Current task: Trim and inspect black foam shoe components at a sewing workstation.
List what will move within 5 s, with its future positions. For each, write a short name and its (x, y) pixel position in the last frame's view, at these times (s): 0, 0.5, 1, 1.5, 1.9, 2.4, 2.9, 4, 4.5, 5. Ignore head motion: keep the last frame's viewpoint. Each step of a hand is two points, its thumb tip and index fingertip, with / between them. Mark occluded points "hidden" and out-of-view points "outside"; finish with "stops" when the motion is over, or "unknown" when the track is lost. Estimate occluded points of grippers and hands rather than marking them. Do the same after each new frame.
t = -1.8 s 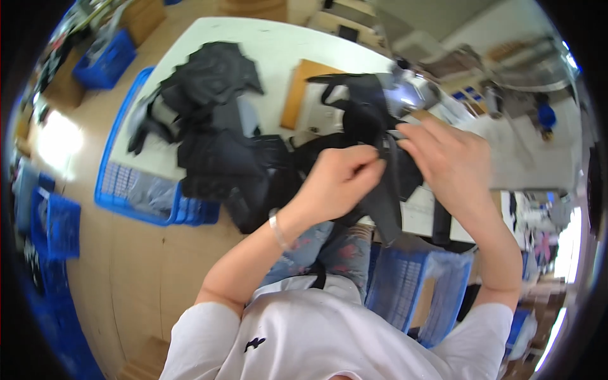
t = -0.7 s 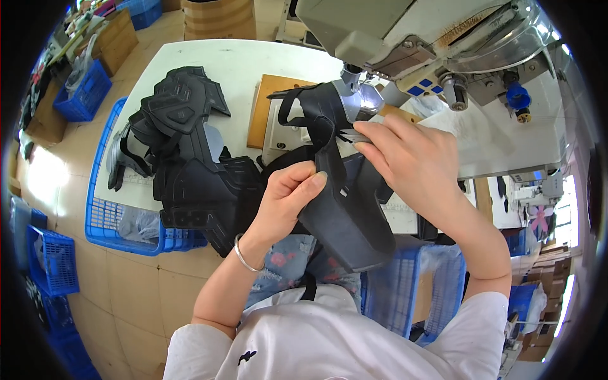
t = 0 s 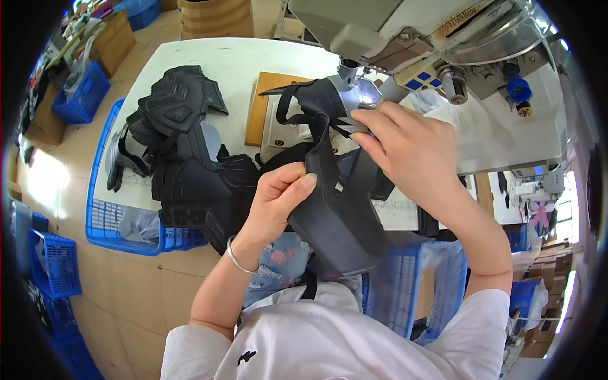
black foam shoe upper with grey heel tab: (319, 104) (320, 105) (321, 103) (321, 104) (330, 109) stops
black foam offcut panel: (337, 223) (336, 224) (332, 227) (327, 229) (308, 209) (319, 198) (321, 207) (326, 189) (331, 202) (335, 187)
metal thread snips: (353, 127) (346, 124) (345, 125) (343, 123) (363, 119) (346, 128) (346, 137) (342, 134) (336, 144) (337, 140)
left hand: (314, 176)/(304, 195) (313, 179)/(292, 198) (308, 184)/(286, 200) (302, 187)/(281, 202) (319, 174)/(307, 175) (322, 136)/(310, 151) (330, 146)/(322, 154) (311, 153)/(314, 174) (321, 129)/(331, 151) (319, 140)/(316, 162)
right hand: (363, 138)/(376, 127) (369, 135)/(371, 131) (358, 137)/(369, 127) (360, 131)/(367, 129) (369, 130)/(374, 117) (358, 140)/(363, 128) (358, 143)/(354, 130) (361, 147)/(353, 124) (358, 146)/(348, 133) (357, 147)/(348, 126)

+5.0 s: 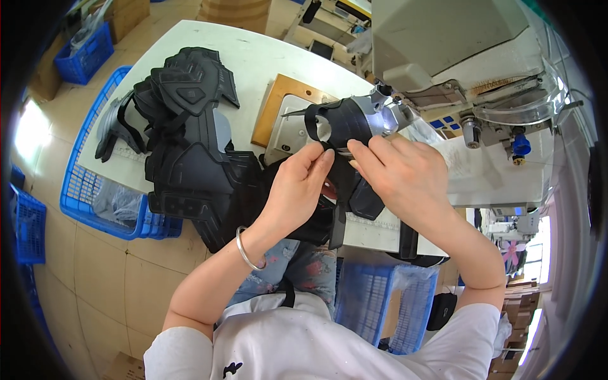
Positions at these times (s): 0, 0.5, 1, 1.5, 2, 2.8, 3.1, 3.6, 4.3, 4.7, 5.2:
black foam shoe upper with grey heel tab: (346, 123) (345, 127) (347, 129) (347, 131) (343, 129) (344, 130) (346, 133) (346, 133) (328, 132) (328, 134) (382, 215)
black foam offcut panel: (338, 199) (321, 207) (325, 212) (313, 229) (319, 229) (312, 238) (302, 275) (380, 267) (365, 172) (412, 177) (412, 177)
metal thread snips: (350, 156) (352, 161) (334, 169) (336, 180) (331, 182) (329, 186) (343, 198) (389, 253) (382, 207) (377, 180) (413, 217)
left hand: (331, 152)/(324, 173) (303, 177)/(294, 199) (309, 181)/(295, 203) (289, 195)/(290, 212) (300, 218)/(294, 224) (292, 231)/(286, 236) (278, 264)/(272, 269) (350, 253)/(349, 251) (292, 101)/(312, 119) (323, 161)/(324, 147) (334, 241)/(352, 195)
right hand: (366, 166)/(363, 145) (372, 168)/(369, 159) (360, 175)/(360, 172) (360, 188)/(361, 183) (362, 191)/(360, 189) (355, 195)/(351, 187) (360, 211)/(358, 199) (378, 261)/(393, 234) (377, 178)/(394, 166) (352, 178)/(346, 174) (383, 230)/(383, 215)

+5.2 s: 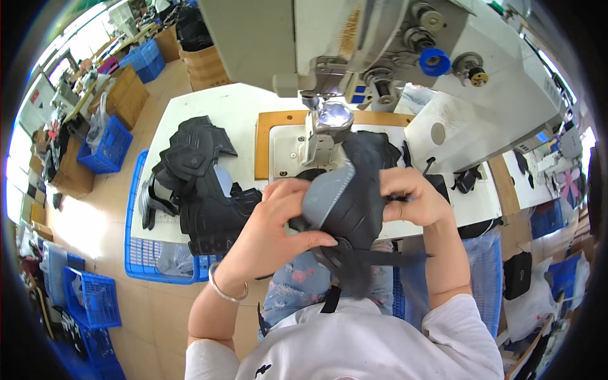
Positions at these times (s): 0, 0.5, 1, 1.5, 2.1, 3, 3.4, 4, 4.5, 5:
black foam shoe upper with grey heel tab: (350, 207) (321, 187) (309, 161) (311, 157) (322, 128) (311, 133) stops
metal thread snips: (397, 198) (381, 192) (368, 144) (368, 136) (384, 158) (362, 135) stops
left hand: (324, 242)/(325, 197) (299, 173)/(294, 165) (281, 131)/(274, 120) (280, 125)/(274, 117) (354, 149)/(328, 151) (346, 147)/(340, 151) (347, 146)/(341, 150) (341, 148)/(340, 148) (342, 148)/(341, 146) (346, 147)/(339, 152)
right hand: (368, 220)/(362, 206) (351, 197)/(348, 178) (338, 144)/(337, 153) (337, 134)/(343, 148) (359, 153)/(348, 146) (379, 147)/(369, 128) (383, 148)/(381, 137) (369, 141)/(373, 127) (372, 144)/(377, 130) (370, 144)/(379, 135)

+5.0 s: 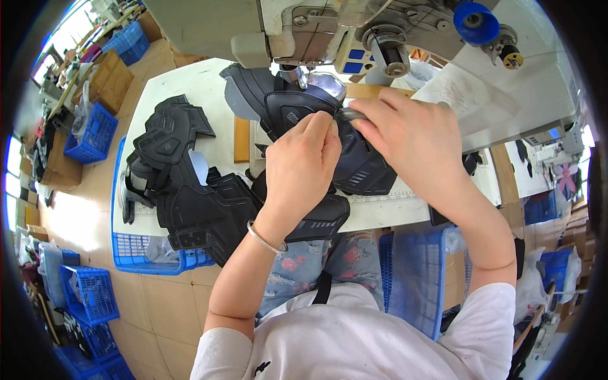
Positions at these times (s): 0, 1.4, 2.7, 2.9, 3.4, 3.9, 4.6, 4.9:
metal thread snips: (352, 114) (372, 117) (332, 108) (334, 107) (334, 104) (328, 105) stops
left hand: (333, 129)/(325, 133) (323, 135)/(317, 138) (321, 139)/(317, 150) (320, 138)/(315, 151) (316, 137)/(315, 150) (310, 137)/(314, 147) (303, 138)/(307, 153) (289, 136)/(300, 150)
right hand: (363, 124)/(373, 114) (368, 123)/(371, 105) (363, 124)/(349, 97) (358, 122)/(347, 97) (356, 117)/(350, 103) (342, 113)/(347, 101) (337, 113)/(344, 101) (337, 113)/(342, 104)

